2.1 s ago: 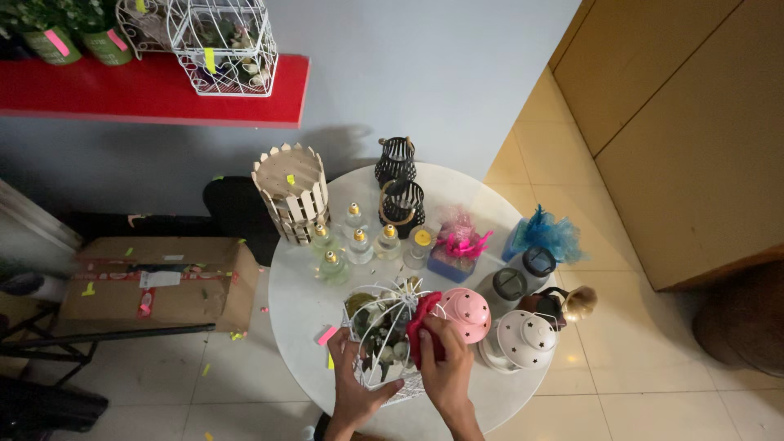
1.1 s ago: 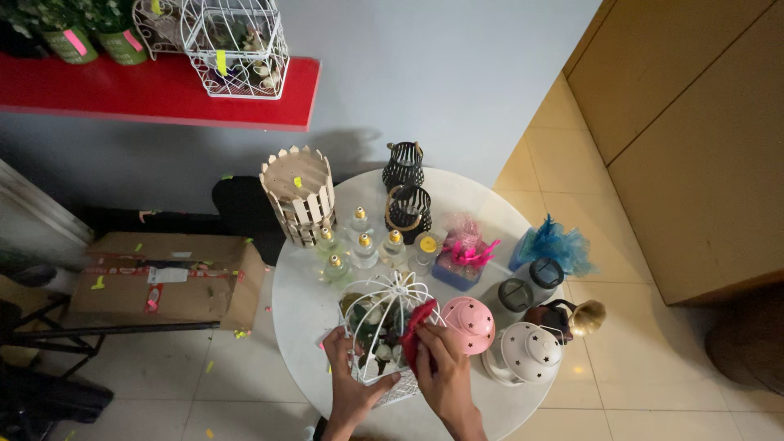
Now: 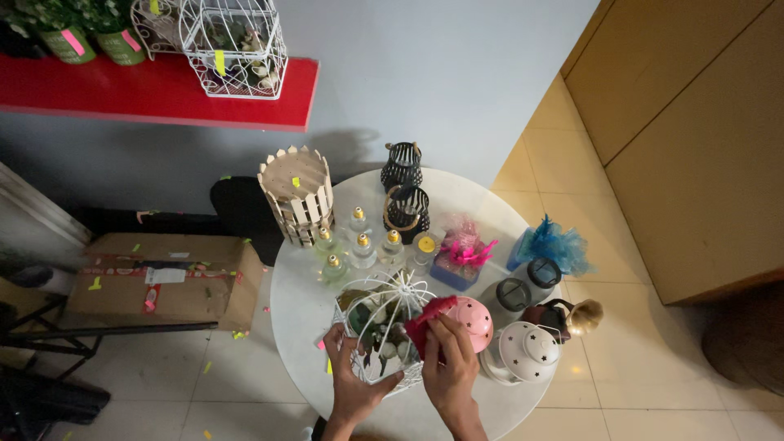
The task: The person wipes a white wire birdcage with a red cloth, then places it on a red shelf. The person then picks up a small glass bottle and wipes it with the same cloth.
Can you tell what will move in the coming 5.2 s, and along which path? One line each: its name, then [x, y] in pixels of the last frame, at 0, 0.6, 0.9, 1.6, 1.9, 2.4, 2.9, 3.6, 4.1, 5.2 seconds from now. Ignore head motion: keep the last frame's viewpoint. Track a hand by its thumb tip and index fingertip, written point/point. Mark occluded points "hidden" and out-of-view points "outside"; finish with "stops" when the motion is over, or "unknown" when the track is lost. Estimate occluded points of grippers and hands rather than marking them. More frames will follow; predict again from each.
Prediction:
red cloth: [426, 325] [398, 337] [403, 325] [395, 338] [405, 323] [408, 327] [400, 325] [405, 327] [416, 330] [400, 308]
right hand: [433, 332]/[434, 317] [395, 355]/[398, 339] [400, 339]/[406, 321] [397, 351]/[398, 336] [403, 333]/[408, 319] [406, 337]/[409, 322] [402, 340]/[402, 321] [405, 343]/[405, 330] [416, 334]/[420, 320] [401, 332]/[400, 317]

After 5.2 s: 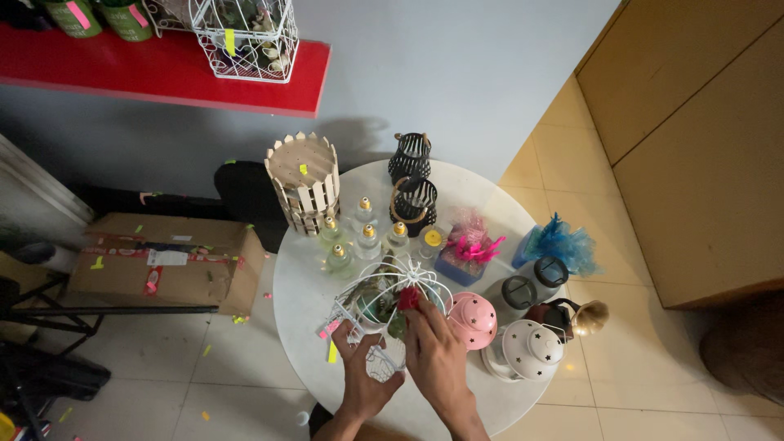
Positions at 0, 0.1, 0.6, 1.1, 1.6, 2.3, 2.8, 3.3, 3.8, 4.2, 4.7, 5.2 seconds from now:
white wire birdcage: [387, 312] [387, 311] [383, 303] [385, 304] [391, 315] [392, 317] [403, 315] [406, 311] [397, 322] [392, 321] stops
red cloth: [409, 301] [406, 306] [396, 333] [393, 338] [423, 318] [425, 319] [437, 317] [443, 320] [435, 334] [432, 326] [411, 309] [408, 338]
left hand: [399, 373]/[383, 342] [399, 371]/[383, 342] [402, 359]/[381, 331] [402, 355]/[379, 329] [413, 371]/[392, 337] [413, 374]/[391, 342] [429, 372]/[384, 333] [385, 350]/[331, 330] [337, 327]/[356, 319] [334, 330]/[363, 327] [339, 332]/[355, 326] [333, 337]/[354, 327]
right hand: [410, 325]/[410, 311] [410, 332]/[406, 311] [404, 360]/[399, 343] [402, 368]/[392, 346] [426, 332]/[422, 316] [425, 330]/[424, 313] [436, 328]/[439, 317] [444, 333]/[449, 327] [440, 345]/[449, 327] [434, 337]/[433, 311] [418, 334]/[414, 313] [414, 353]/[413, 334]

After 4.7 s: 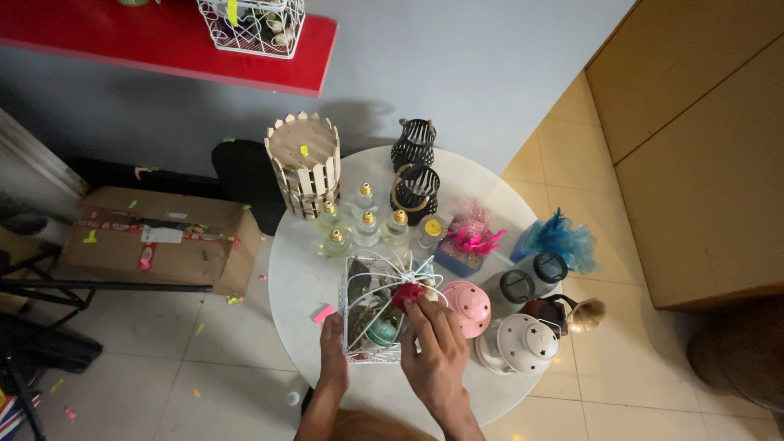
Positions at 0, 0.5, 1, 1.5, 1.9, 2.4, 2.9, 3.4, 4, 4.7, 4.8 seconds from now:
red cloth: [408, 296] [403, 326] [416, 321] [422, 320] [409, 320] [417, 317] [408, 322] [417, 307] [410, 320] [407, 328] [408, 332]
right hand: [414, 322]/[411, 300] [408, 341]/[408, 322] [415, 331]/[423, 314] [416, 329]/[425, 315] [405, 334]/[413, 318] [411, 328]/[424, 313] [404, 334]/[416, 315] [413, 318]/[425, 299] [407, 329]/[416, 310] [407, 331]/[410, 315] [408, 331]/[408, 318]

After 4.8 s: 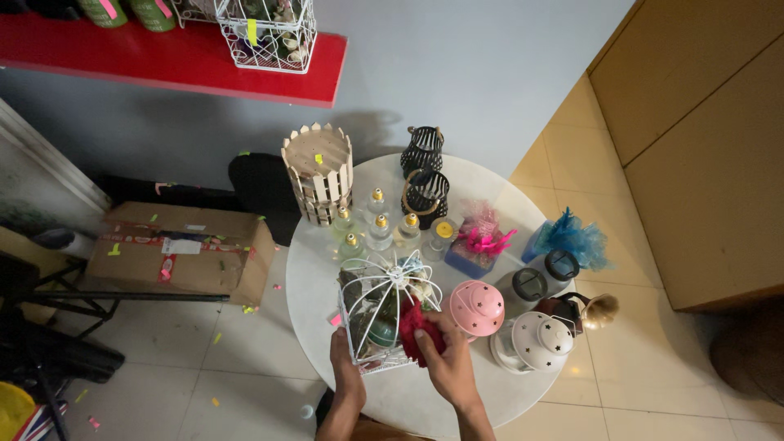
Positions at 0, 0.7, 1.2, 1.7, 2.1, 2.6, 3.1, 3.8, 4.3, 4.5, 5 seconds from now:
red cloth: [418, 333] [412, 322] [422, 314] [405, 329] [414, 321] [417, 320] [418, 324] [421, 309] [400, 333] stops
right hand: [418, 332]/[418, 319] [410, 327]/[415, 313] [419, 323]/[426, 303] [404, 335]/[411, 318] [410, 325]/[418, 307] [414, 329]/[423, 313] [414, 333]/[422, 317] [419, 323]/[427, 307] [396, 348]/[402, 332] stops

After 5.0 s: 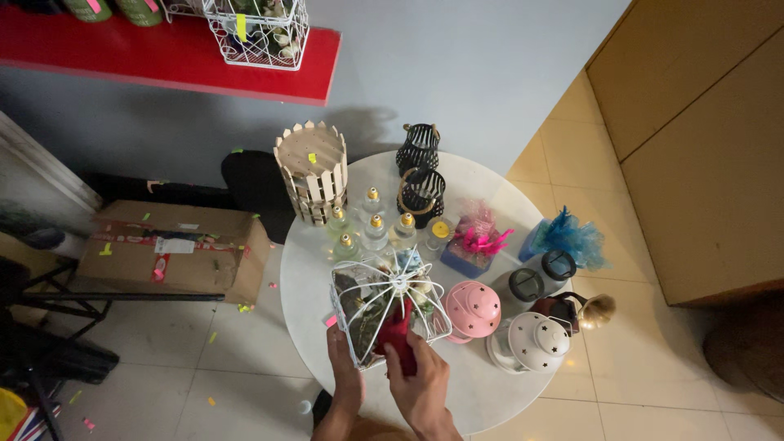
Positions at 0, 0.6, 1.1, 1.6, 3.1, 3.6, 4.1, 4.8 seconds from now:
white wire birdcage: [387, 307] [384, 309] [385, 313] [378, 310] [379, 314] [381, 315] [384, 326] [379, 320]
red cloth: [397, 336] [397, 334] [396, 335] [388, 341] [396, 328] [404, 336] [427, 324] [421, 318]
left hand: [338, 331]/[348, 315] [337, 336]/[342, 320] [337, 334]/[344, 323] [329, 335]/[339, 323] [339, 340]/[340, 327] [316, 337]/[346, 315] [308, 320]/[362, 323] [323, 324]/[350, 320]
right hand: [388, 347]/[402, 333] [393, 344]/[403, 329] [401, 333]/[399, 318] [397, 335]/[385, 324] [399, 325]/[403, 295] [386, 343]/[398, 320] [412, 331]/[421, 320] [406, 332]/[411, 317]

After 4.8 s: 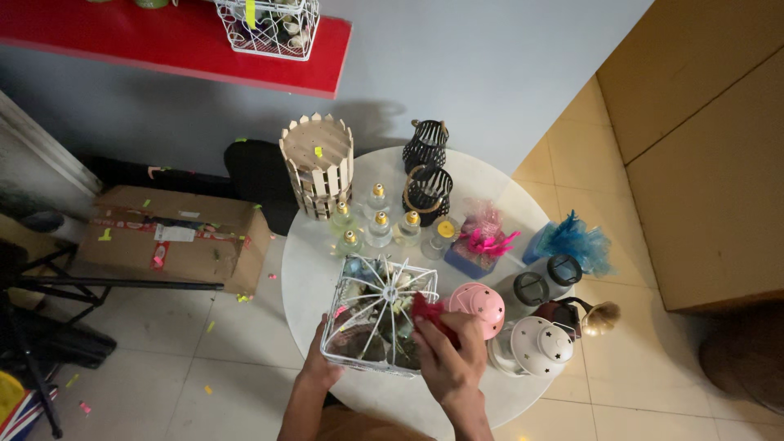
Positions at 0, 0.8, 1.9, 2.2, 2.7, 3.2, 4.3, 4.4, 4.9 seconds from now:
white wire birdcage: [381, 315] [383, 310] [383, 308] [385, 307] [382, 306] [388, 309] [377, 302] [381, 304] [376, 299]
left hand: [325, 317]/[352, 313] [337, 312]/[362, 310] [333, 318]/[369, 313] [338, 316]/[370, 312] [336, 318]/[368, 310] [341, 318]/[365, 310] [332, 314]/[358, 305] [332, 315]/[354, 307] [329, 315]/[351, 306]
right hand: [413, 331]/[420, 317] [416, 316]/[428, 297] [420, 317]/[429, 308] stops

